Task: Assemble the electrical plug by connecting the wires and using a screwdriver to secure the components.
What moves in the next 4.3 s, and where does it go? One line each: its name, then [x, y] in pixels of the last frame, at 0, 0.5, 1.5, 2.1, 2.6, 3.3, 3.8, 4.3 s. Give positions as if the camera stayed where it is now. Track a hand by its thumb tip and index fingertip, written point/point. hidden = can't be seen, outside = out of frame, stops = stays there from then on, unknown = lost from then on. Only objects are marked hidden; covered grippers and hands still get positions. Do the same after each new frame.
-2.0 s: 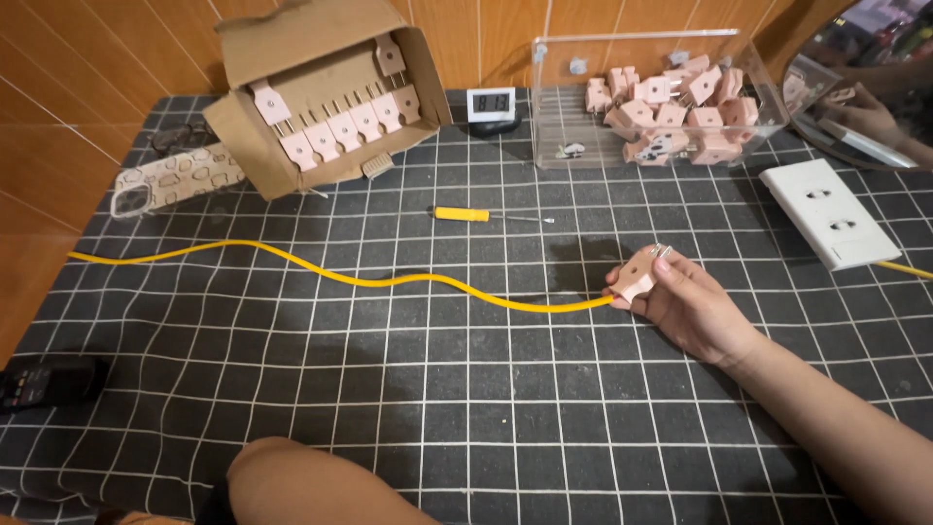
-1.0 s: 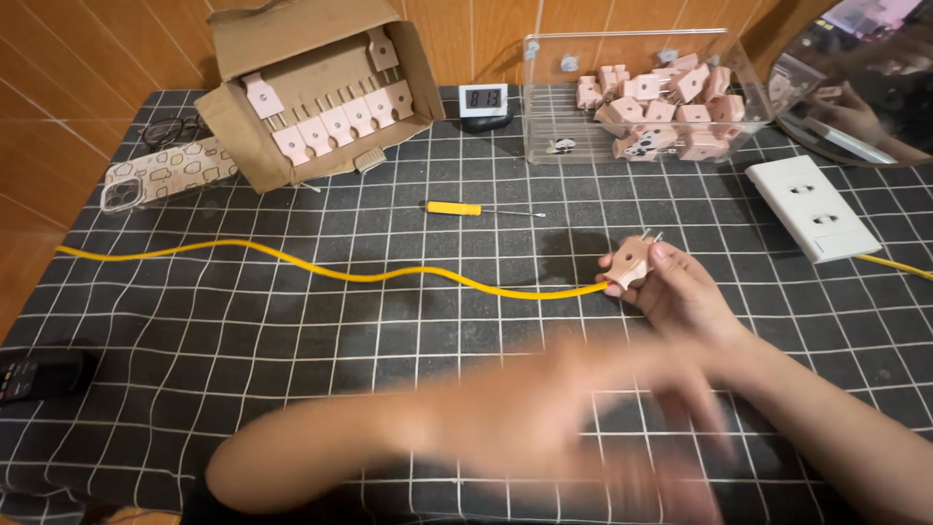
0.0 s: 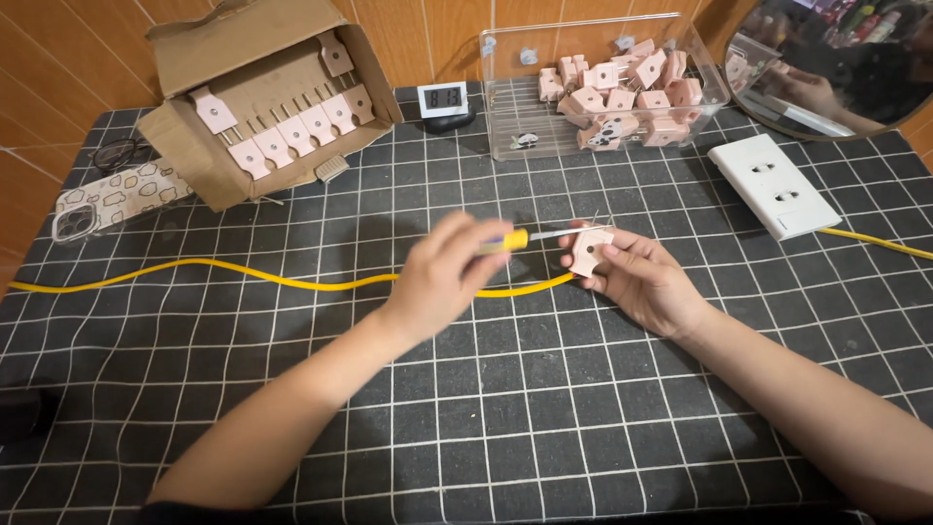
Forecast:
yellow-handled screwdriver: [522, 239] [519, 258] [510, 254] stops
left hand: [507, 254]/[513, 226] [498, 271]/[519, 253] [500, 259]/[512, 241] [506, 268]/[514, 249] [503, 260]/[515, 235] [499, 259]/[512, 232] [497, 248]/[509, 228] [496, 253]/[503, 237]

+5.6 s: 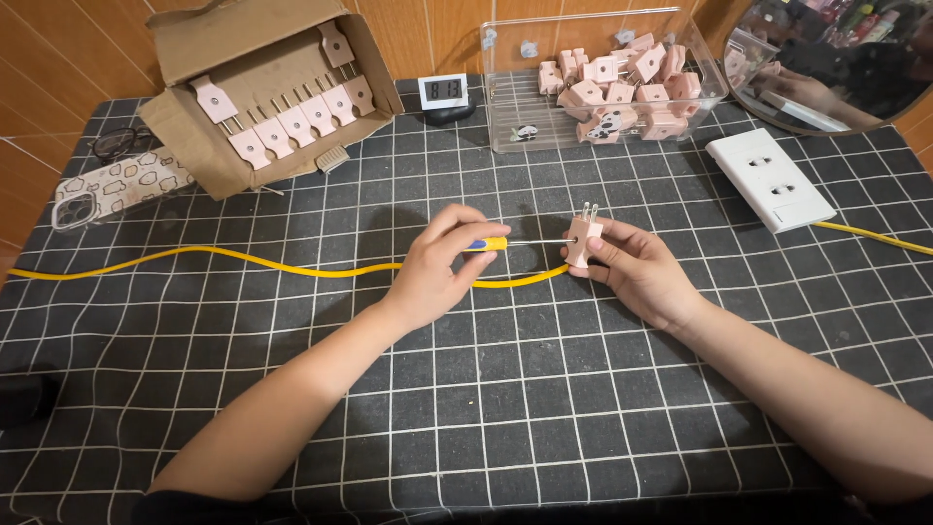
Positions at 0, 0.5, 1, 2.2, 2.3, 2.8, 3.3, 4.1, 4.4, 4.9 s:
yellow-handled screwdriver: [503, 244] [504, 245] [503, 247] [520, 319] [522, 318] [522, 315] [509, 255] stops
yellow electrical cable: [299, 270] [303, 271] [301, 272] [309, 277] stops
pink plug body: [582, 242] [584, 243] [584, 245] [629, 235] [658, 223] [649, 237] [656, 226] stops
pink plug cover half: hidden hidden hidden [607, 230] [633, 210] [599, 217] stops
left hand: [494, 249]/[505, 228] [493, 252]/[506, 232] [499, 250]/[507, 238] [511, 317]/[515, 296] [511, 320]/[516, 297] [513, 317]/[517, 295] [509, 271]/[507, 235] [495, 262]/[524, 249] [502, 264]/[525, 244] [502, 256]/[508, 241]
right hand: [585, 240]/[569, 219] [586, 241]/[571, 219] [586, 244]/[571, 224] [615, 219]/[603, 199] [641, 204]/[638, 184] [612, 233]/[606, 207] [616, 232]/[607, 238] [610, 245]/[601, 245] [596, 251]/[595, 250] [598, 248]/[595, 241]

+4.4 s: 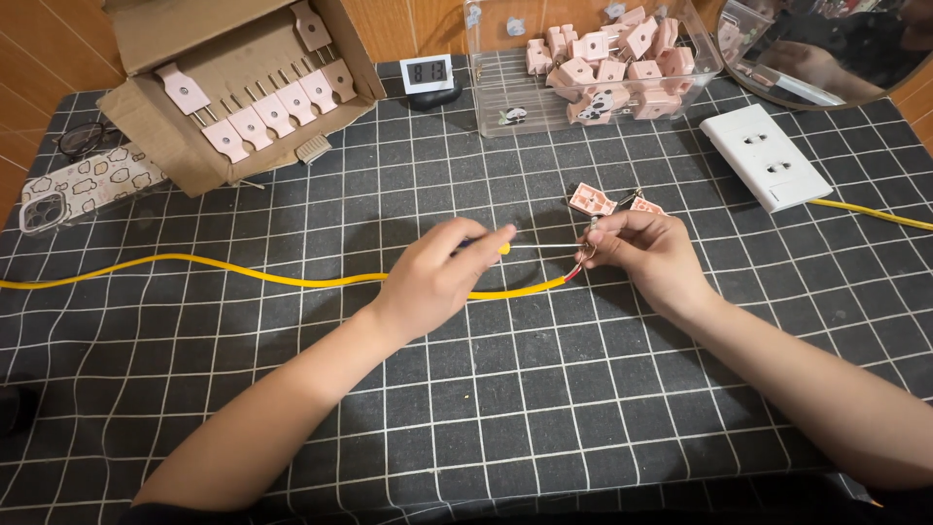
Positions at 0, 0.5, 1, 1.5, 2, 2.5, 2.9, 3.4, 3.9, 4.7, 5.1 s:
yellow-handled screwdriver: [504, 248] [500, 249] [502, 270] [498, 290] [513, 341] [503, 342] [502, 344] [492, 354] [497, 359] [503, 353] [507, 353]
yellow electrical cable: [296, 281] [290, 278] [290, 277] [292, 263] [266, 224] stops
pink plug body: [647, 207] [647, 207] [647, 207] [647, 207] [647, 207] [647, 207] [635, 217] [562, 302] [559, 309] stops
metal plug pin: [588, 241] [587, 235] [593, 225] [605, 211] [554, 293] [544, 301] stops
left hand: [491, 252]/[514, 231] [491, 244]/[497, 228] [519, 284]/[507, 249] [498, 264]/[491, 255] [538, 297]/[546, 280] [522, 293]/[533, 289] [524, 299]/[529, 291] [524, 300]/[535, 297] stops
right hand: [588, 235]/[586, 234] [589, 232]/[586, 225] [595, 216]/[588, 216] [617, 209]/[611, 209] [554, 300]/[547, 297] [607, 240]/[603, 212] [627, 228]/[646, 203] [543, 325]/[542, 321] [533, 325]/[552, 342] [534, 317]/[560, 342] [535, 314]/[555, 342]

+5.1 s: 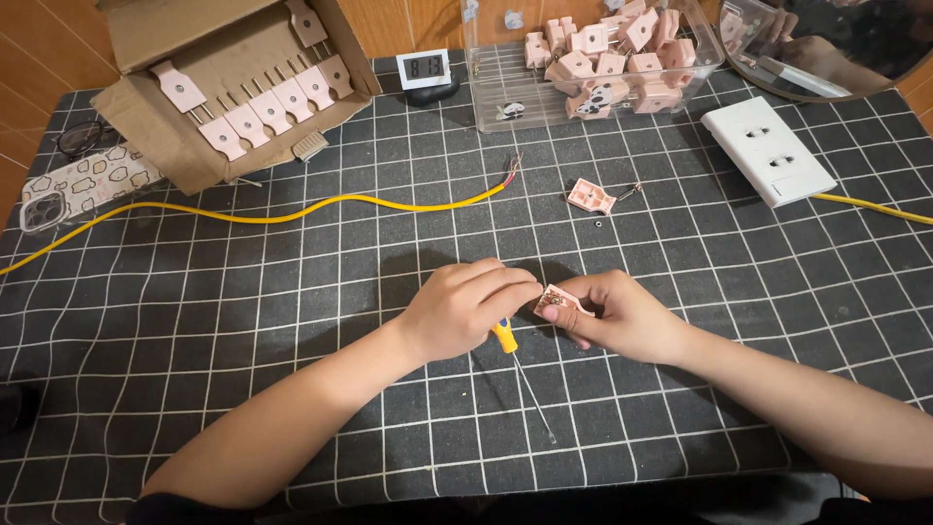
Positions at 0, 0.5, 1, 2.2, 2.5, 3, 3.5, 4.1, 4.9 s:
yellow-handled screwdriver: [510, 347] [506, 267] [522, 260] [521, 261] [514, 267] [512, 260] [507, 249] [511, 253] [518, 248]
pink plug body: [560, 303] [588, 248] [618, 220] [612, 237] [614, 239] [621, 232] [585, 245] [607, 223] [604, 227]
left hand: [522, 298]/[536, 294] [523, 279]/[515, 242] [514, 272]/[525, 252] [515, 276]/[524, 253] [512, 275]/[523, 254] [509, 267]/[509, 242] [503, 256]/[499, 231] [508, 259]/[515, 243] [506, 259]/[524, 249]
right hand: [538, 308]/[559, 336] [571, 250]/[584, 285] [600, 219]/[608, 252] [601, 243]/[603, 244] [595, 250]/[596, 234] [598, 245]/[598, 227] [563, 252]/[568, 255] [591, 230]/[593, 246] [590, 233]/[595, 242]

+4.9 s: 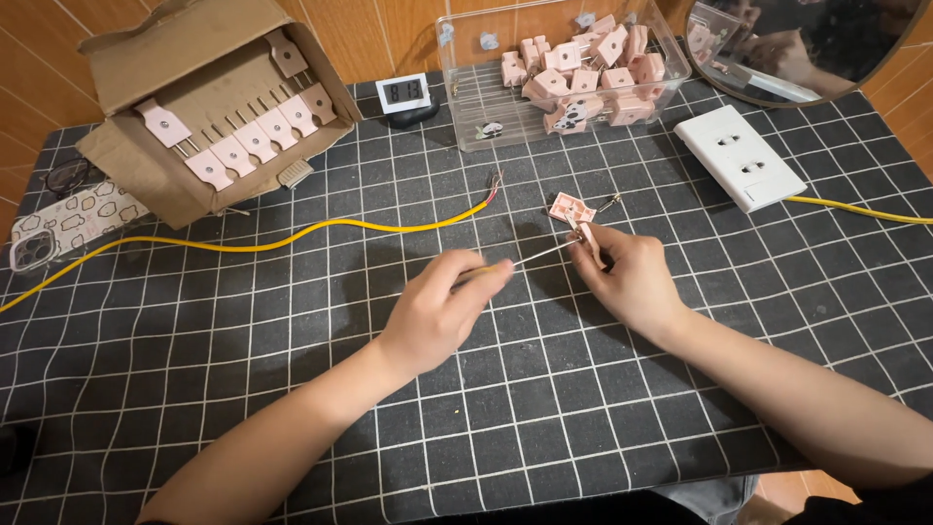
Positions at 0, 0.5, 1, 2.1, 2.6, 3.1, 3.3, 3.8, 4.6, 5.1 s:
yellow-handled screwdriver: [504, 267] [502, 264] [501, 259] [476, 319] [473, 347] [467, 345] [468, 340] [466, 295] [506, 272] [508, 269]
pink plug body: [589, 242] [596, 237] [640, 182] [608, 226] [567, 273] [553, 307] [550, 308] [560, 293] [591, 230] [586, 235]
metal plug pin: [611, 201] [611, 201] [611, 201] [546, 243] [536, 297] [535, 305] [532, 303] hidden hidden hidden
left hand: [493, 278]/[510, 268] [492, 276]/[514, 267] [497, 267]/[504, 248] [506, 278]/[515, 235] [515, 302]/[531, 291] [521, 304]/[537, 300] [519, 300]/[534, 295] [503, 275]/[506, 253] [500, 282]/[506, 266] [493, 283]/[512, 274]
right hand: [577, 246]/[583, 255] [578, 240]/[588, 256] [628, 168]/[616, 190] [605, 200]/[577, 233] [557, 261]/[539, 287] [544, 294]/[537, 332] [541, 303]/[542, 338] [541, 288]/[548, 322] [580, 237]/[576, 260] [575, 245]/[580, 269]

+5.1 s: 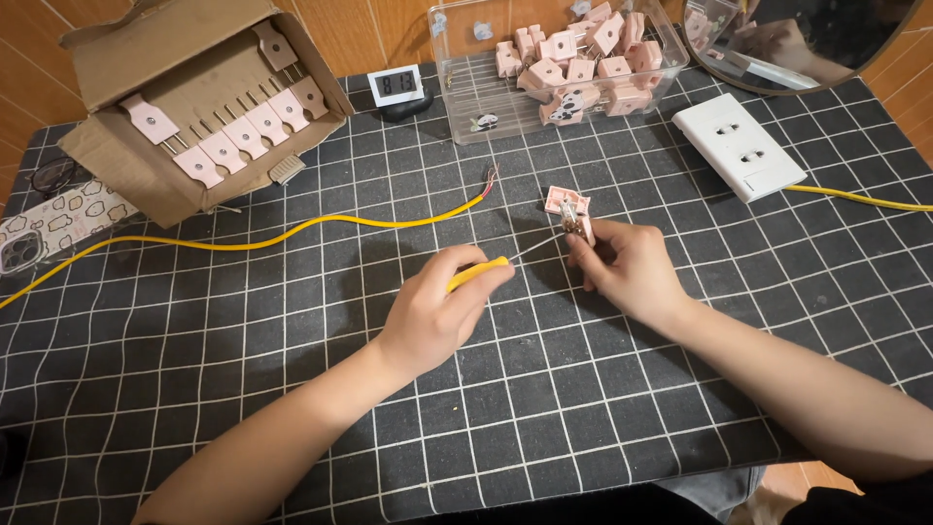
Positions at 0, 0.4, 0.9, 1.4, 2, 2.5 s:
yellow-handled screwdriver: [501, 262] [499, 265] [481, 242] [469, 232] [460, 236] [460, 236]
pink plug body: [580, 227] [584, 225] [598, 203] [606, 193] [574, 236] [554, 266]
pink plug cover half: [566, 201] [566, 201] [566, 201] [564, 193] [516, 252] [513, 286]
left hand: [487, 278]/[506, 267] [496, 277]/[501, 251] [476, 255]/[479, 249] [456, 263]/[472, 246] [496, 270]/[514, 245] [511, 288]/[512, 275]
right hand: [570, 238]/[575, 262] [575, 235]/[578, 261] [588, 211]/[588, 218] [600, 184]/[584, 189] [571, 229]/[542, 236] [553, 259]/[521, 278]

